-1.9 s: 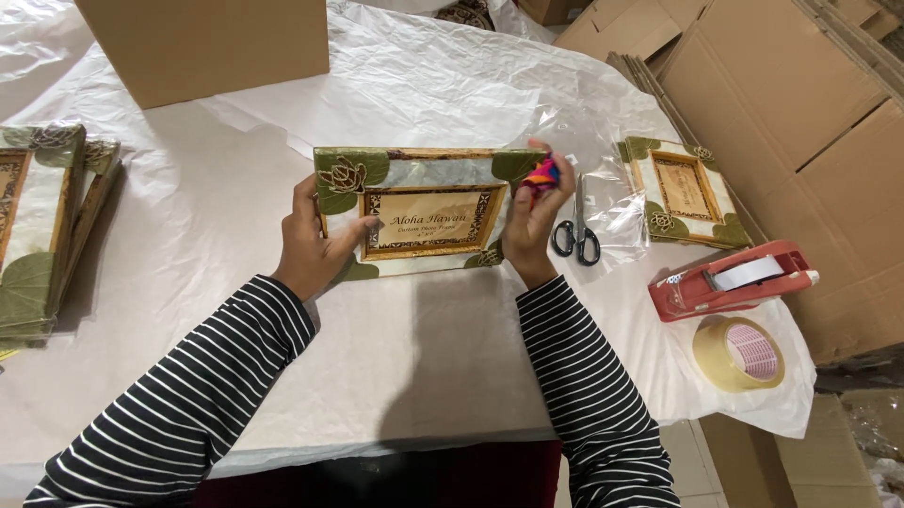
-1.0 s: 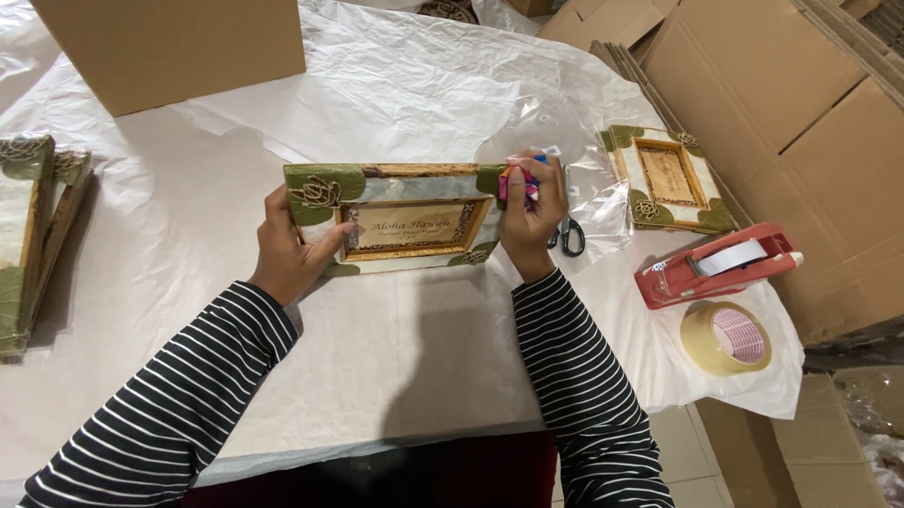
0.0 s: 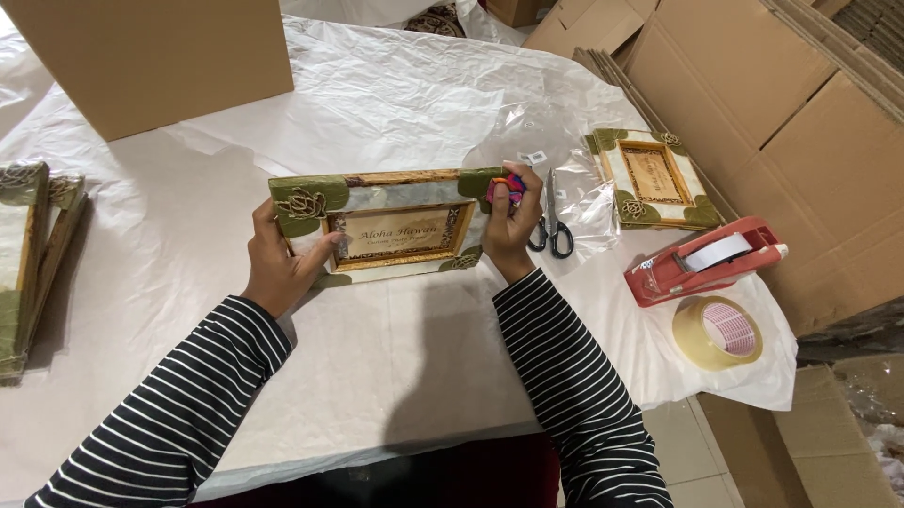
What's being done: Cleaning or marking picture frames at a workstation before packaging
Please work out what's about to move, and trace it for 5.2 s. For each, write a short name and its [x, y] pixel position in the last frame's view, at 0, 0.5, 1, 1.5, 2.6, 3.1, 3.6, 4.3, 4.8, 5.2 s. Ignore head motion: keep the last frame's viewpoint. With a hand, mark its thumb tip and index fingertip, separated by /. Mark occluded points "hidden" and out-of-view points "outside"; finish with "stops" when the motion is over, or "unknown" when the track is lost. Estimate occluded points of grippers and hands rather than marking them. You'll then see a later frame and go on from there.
left hand: [339, 236]/[288, 197] [336, 236]/[288, 197] [328, 236]/[289, 199] [294, 221]/[295, 202] [306, 215]/[294, 219] [304, 222]/[295, 223] [310, 221]/[298, 221] [302, 217]/[296, 219] [311, 221]/[300, 222] [310, 221]/[301, 225]
right hand: [503, 187]/[508, 168] [523, 191]/[511, 163] [479, 191]/[489, 187] [481, 186]/[491, 184] [488, 182]/[487, 189] [493, 189]/[487, 196] [494, 187]/[487, 193] [478, 191]/[485, 193] [490, 197]/[506, 156] [505, 188]/[520, 159]

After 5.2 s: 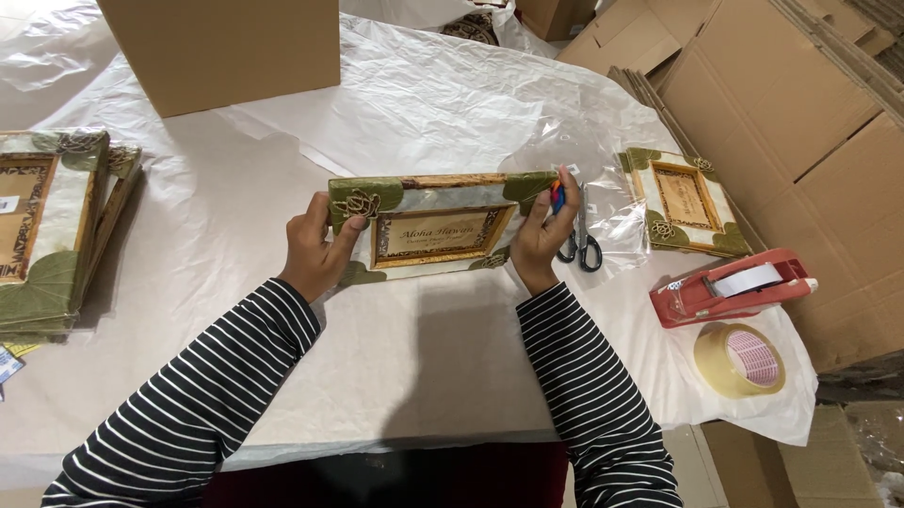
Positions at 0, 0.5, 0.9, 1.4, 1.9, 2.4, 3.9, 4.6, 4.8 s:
right hand: [548, 196]/[565, 169] [551, 198]/[560, 174] [510, 209]/[558, 173] [534, 207]/[543, 174] [524, 211]/[576, 175] [522, 215]/[545, 172] [516, 214]/[541, 172] stops

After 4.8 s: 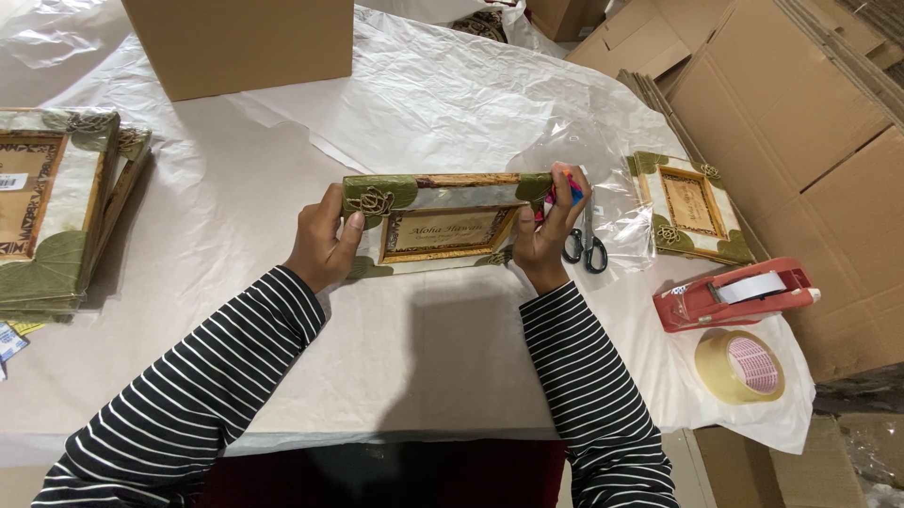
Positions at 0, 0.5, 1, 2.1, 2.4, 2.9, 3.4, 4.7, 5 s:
left hand: [359, 212]/[364, 208] [359, 209]/[363, 206] [367, 211]/[365, 204] [377, 213]/[365, 203] [383, 215]/[364, 207] [383, 215]/[366, 205] [386, 214]/[363, 208] [360, 201]/[365, 215] [351, 201]/[360, 221]
right hand: [526, 209]/[553, 168] [526, 208]/[554, 167] [525, 209]/[553, 167] [524, 209]/[552, 166] [524, 208]/[552, 165] [523, 206]/[551, 166] [523, 207]/[551, 165] [547, 192]/[555, 166] [542, 194]/[554, 167]

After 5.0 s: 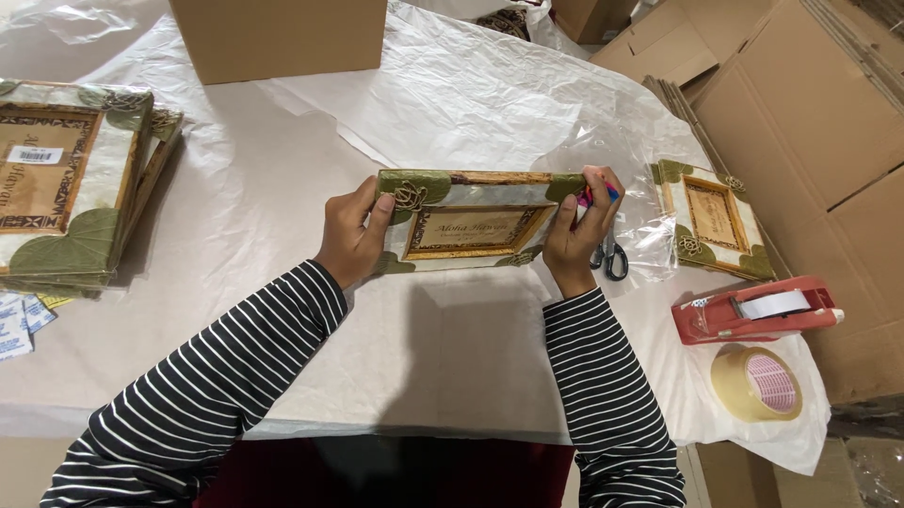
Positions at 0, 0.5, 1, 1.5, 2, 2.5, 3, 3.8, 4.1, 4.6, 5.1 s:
multicolored cloth: [595, 196] [593, 194] [594, 194] [578, 205] [569, 207] [572, 200] [590, 206] [588, 225] [586, 206] [637, 206] [578, 218]
left hand: [383, 194]/[389, 214] [374, 197]/[392, 212] [376, 198]/[386, 219] [415, 203]/[394, 212] [416, 207]/[403, 198] [411, 198]/[399, 195] [412, 200]/[397, 202] [409, 229]/[397, 216] [413, 218]/[394, 213] [402, 222]/[395, 214] [405, 217]/[395, 211]
right hand: [573, 197]/[587, 171] [571, 197]/[586, 170] [572, 196]/[586, 170] [550, 208]/[591, 166] [566, 212]/[609, 173] [580, 195]/[567, 189] [589, 194]/[582, 190] [574, 232]/[615, 182] [559, 204]/[587, 173] [649, 202]/[640, 212] [576, 202]/[576, 177]

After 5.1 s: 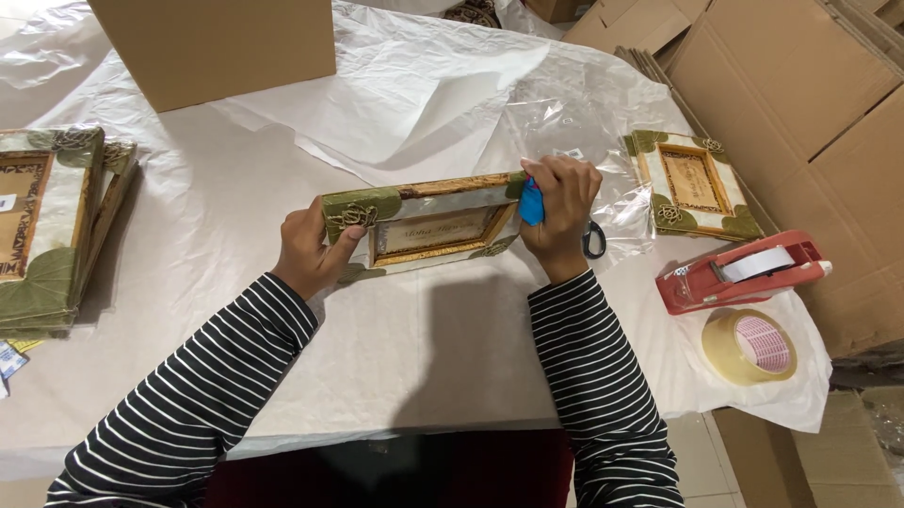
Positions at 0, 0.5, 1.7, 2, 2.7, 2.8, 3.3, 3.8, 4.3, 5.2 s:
green and white picture frame: [436, 226] [433, 221] [427, 206] [443, 219] stops
multicolored cloth: [531, 200] [552, 186] [519, 197] [448, 237] [443, 242] [443, 242] [440, 245] [442, 244] [441, 248] [460, 261]
left hand: [358, 222]/[349, 216] [356, 212]/[355, 199] [380, 214]/[344, 180] [388, 233]/[352, 201] stops
right hand: [527, 185]/[524, 160] [560, 173]/[545, 148] [502, 190]/[519, 192] [454, 233]/[452, 226] [440, 228]/[443, 225] [441, 229]/[444, 227] [441, 236]/[443, 229] [441, 234]/[445, 226] [435, 236]/[443, 232] [437, 250]/[459, 250]

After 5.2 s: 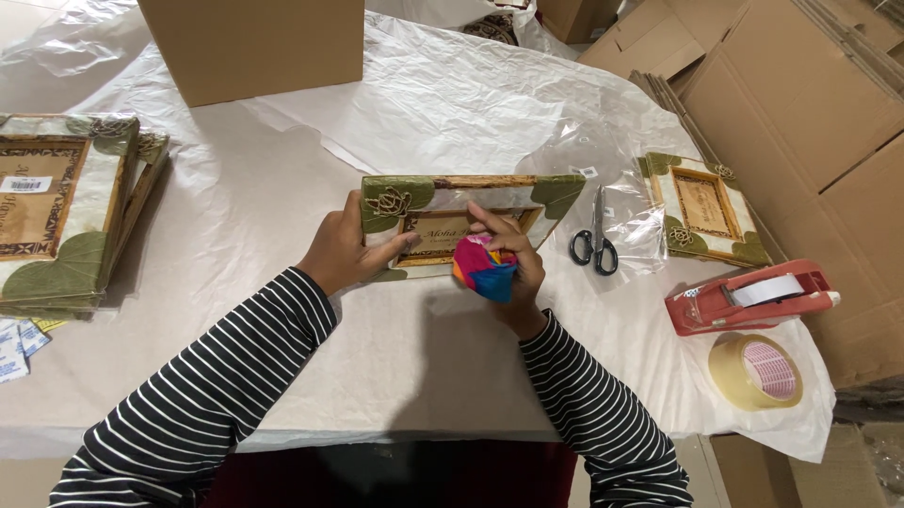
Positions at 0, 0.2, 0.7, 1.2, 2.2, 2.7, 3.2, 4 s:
multicolored cloth: [483, 267] [482, 268] [483, 268] [488, 269] [477, 274] [473, 282] [475, 280] [457, 231]
right hand: [462, 255]/[482, 256] [463, 252]/[482, 256] [465, 255]/[482, 253] [472, 258]/[490, 252] [460, 264]/[470, 253] [474, 262]/[459, 255] [470, 279]/[483, 271] [451, 262]/[464, 234]

